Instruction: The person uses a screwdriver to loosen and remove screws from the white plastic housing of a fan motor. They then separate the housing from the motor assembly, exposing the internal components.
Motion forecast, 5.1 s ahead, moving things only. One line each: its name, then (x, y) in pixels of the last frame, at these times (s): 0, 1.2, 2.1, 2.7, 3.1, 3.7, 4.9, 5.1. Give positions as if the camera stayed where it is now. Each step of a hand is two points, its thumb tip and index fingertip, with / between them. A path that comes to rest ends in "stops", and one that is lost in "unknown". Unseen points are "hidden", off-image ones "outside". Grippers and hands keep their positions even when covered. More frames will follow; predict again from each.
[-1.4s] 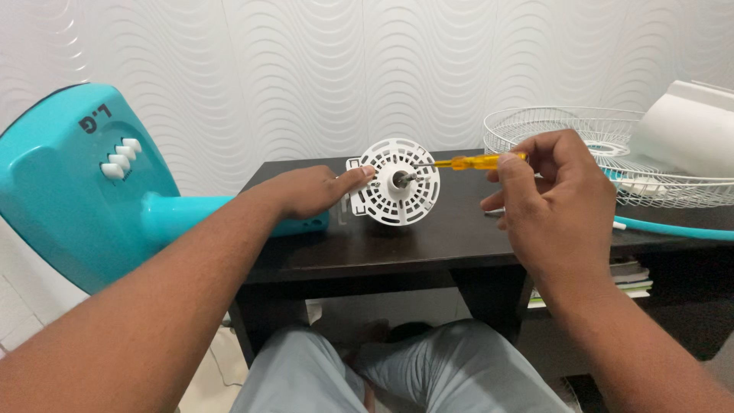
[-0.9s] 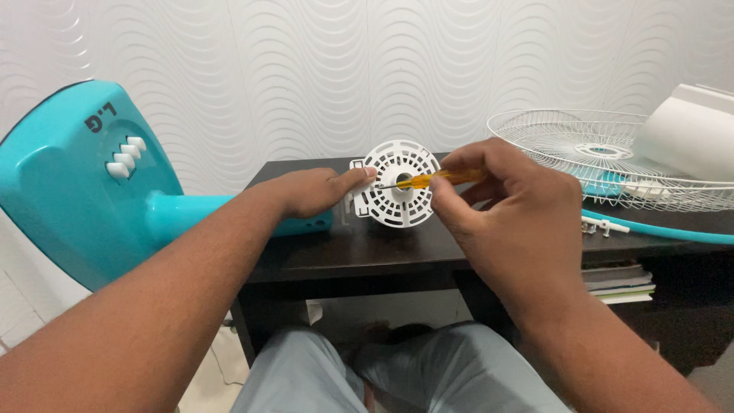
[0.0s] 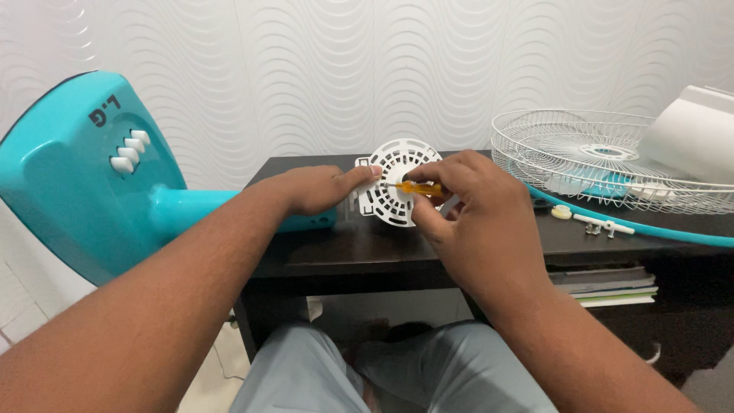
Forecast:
yellow-handled screwdriver: (415, 188) (408, 175) (408, 177) (407, 171) (406, 167) (461, 142) (459, 182) (458, 181)
right hand: (420, 200)/(413, 179) (416, 194)/(432, 163) (413, 168)/(450, 176) (394, 175)/(424, 163) (396, 178)/(426, 170) (473, 145)/(469, 141) (455, 190)/(467, 181) (456, 192)/(470, 183)

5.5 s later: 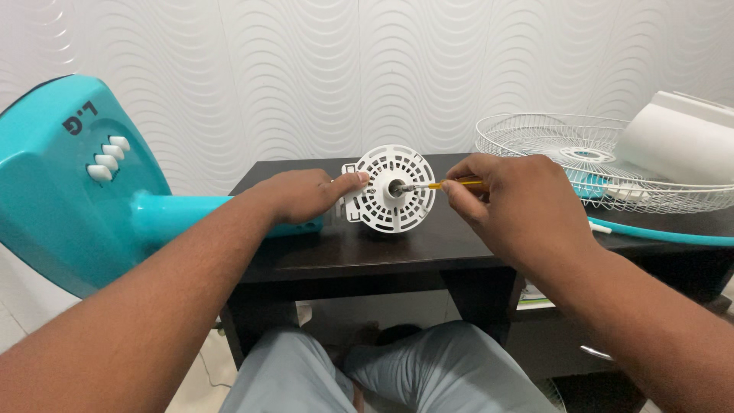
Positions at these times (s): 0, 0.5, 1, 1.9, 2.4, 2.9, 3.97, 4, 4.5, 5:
yellow-handled screwdriver: (446, 184) (447, 185) (453, 201) (448, 207) (444, 207) (448, 212) (448, 213) (447, 211) (448, 211) (436, 209)
left hand: (365, 175)/(331, 216) (369, 179)/(326, 218) (371, 182)/(324, 221) (374, 188)/(324, 223) (375, 190)/(326, 228) (377, 193)/(324, 229) (377, 197)/(328, 217) stops
right hand: (451, 195)/(461, 188) (434, 193)/(455, 177) (443, 203)/(468, 191) (445, 213)/(466, 216) (448, 218)/(457, 208) (444, 212)/(468, 195) (449, 223)/(460, 213) (451, 224)/(461, 216) (441, 218)/(461, 194) (432, 215)/(440, 234)

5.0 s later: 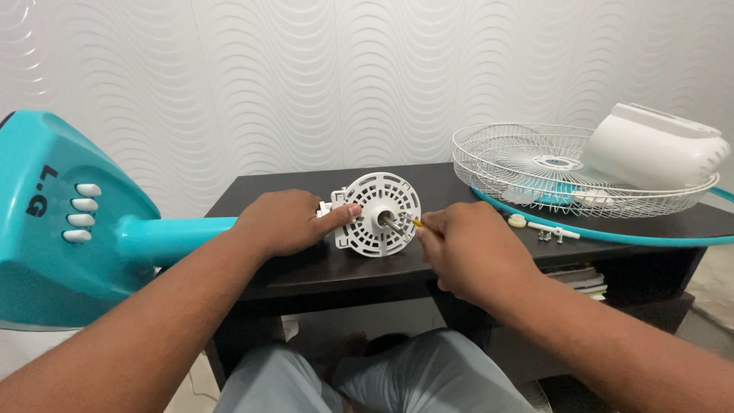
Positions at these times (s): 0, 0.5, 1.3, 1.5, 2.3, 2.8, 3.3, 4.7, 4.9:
yellow-handled screwdriver: (417, 224) (415, 221) (630, 236) (603, 227) (553, 227) (482, 180) (392, 167) stops
left hand: (358, 213)/(308, 232) (357, 209)/(309, 236) (350, 195)/(315, 223) (350, 194)/(316, 221) (352, 194)/(319, 221) (349, 195)/(325, 225) (352, 198)/(317, 225) (355, 202)/(321, 225) (356, 203)/(322, 221)
right hand: (414, 230)/(422, 248) (425, 219)/(412, 236) (605, 248)/(608, 250) (584, 246)/(591, 238) (548, 246)/(556, 227) (462, 196)/(478, 190) (381, 193)/(387, 183) (382, 198)/(393, 193) (381, 200)/(393, 195)

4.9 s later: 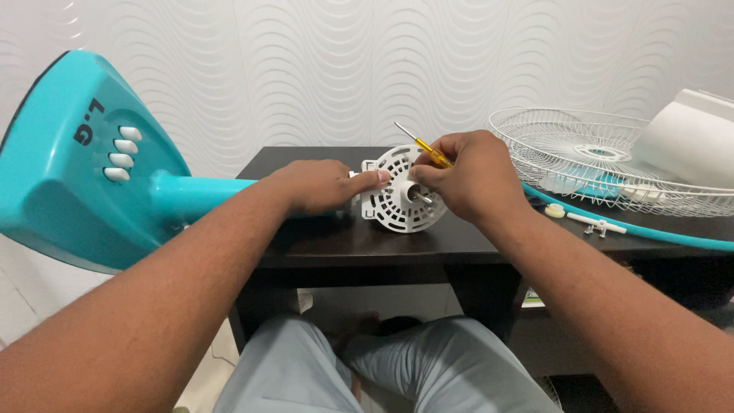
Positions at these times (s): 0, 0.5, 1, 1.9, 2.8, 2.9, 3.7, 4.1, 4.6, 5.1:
yellow-handled screwdriver: (427, 147) (419, 148) (431, 148) (441, 143) (444, 144) (439, 144) (414, 158) (430, 148) (408, 148) (442, 137)
left hand: (387, 176)/(349, 194) (386, 178)/(347, 199) (385, 177)/(347, 205) (385, 180)/(347, 206) (386, 177)/(351, 203) (388, 178)/(346, 206) (389, 178)/(340, 209) (389, 177)/(340, 213) (389, 176)/(341, 200) (391, 176)/(345, 200)
right hand: (414, 174)/(425, 171) (408, 174)/(418, 165) (413, 178)/(427, 170) (411, 178)/(417, 156) (409, 176)/(427, 147) (413, 179)/(428, 146) (411, 178)/(425, 163) (418, 175)/(430, 170) (411, 170)/(428, 163) (432, 152)/(442, 157)

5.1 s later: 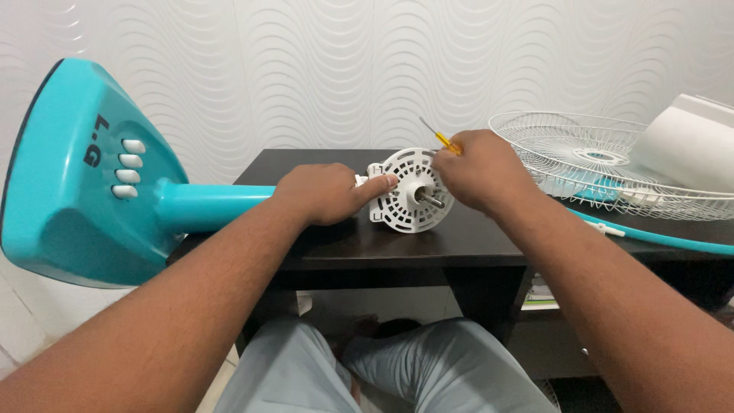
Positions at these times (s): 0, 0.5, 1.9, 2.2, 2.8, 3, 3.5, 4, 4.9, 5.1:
yellow-handled screwdriver: (445, 141) (417, 146) (413, 149) (408, 150) (415, 147) (408, 150) (412, 148) (418, 144) (453, 179) (450, 177)
right hand: (435, 157)/(445, 161) (417, 178)/(433, 171) (419, 167)/(435, 173) (417, 174)/(433, 166) (416, 164)/(438, 170) (417, 173)/(435, 169) (414, 172)/(438, 171) (421, 163)/(438, 167) (445, 183)/(456, 177) (446, 182)/(459, 181)

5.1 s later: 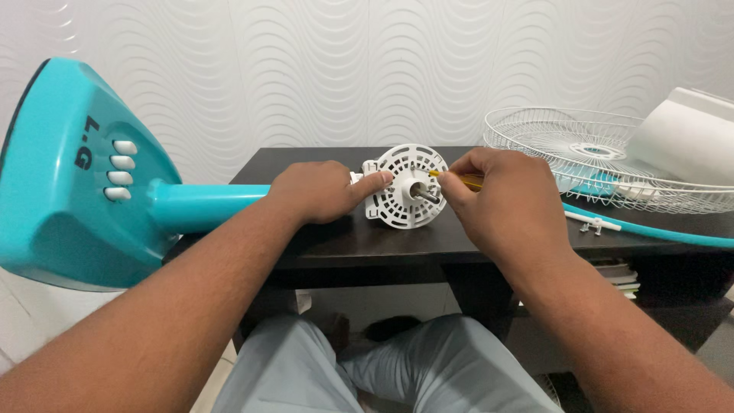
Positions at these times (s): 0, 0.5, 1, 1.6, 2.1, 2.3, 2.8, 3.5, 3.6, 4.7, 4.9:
yellow-handled screwdriver: (447, 176) (431, 172) (437, 170) (445, 168) (450, 159) (446, 164) (446, 166) (434, 167) (433, 169) (438, 165) (444, 162)
right hand: (443, 180)/(456, 179) (441, 166)/(462, 168) (448, 164)/(463, 174) (437, 172)/(456, 164) (436, 156)/(465, 144) (446, 172)/(463, 157) (440, 165)/(463, 163) (440, 159)/(460, 164) (439, 162)/(456, 161) (436, 175)/(446, 164) (433, 168)/(445, 172)

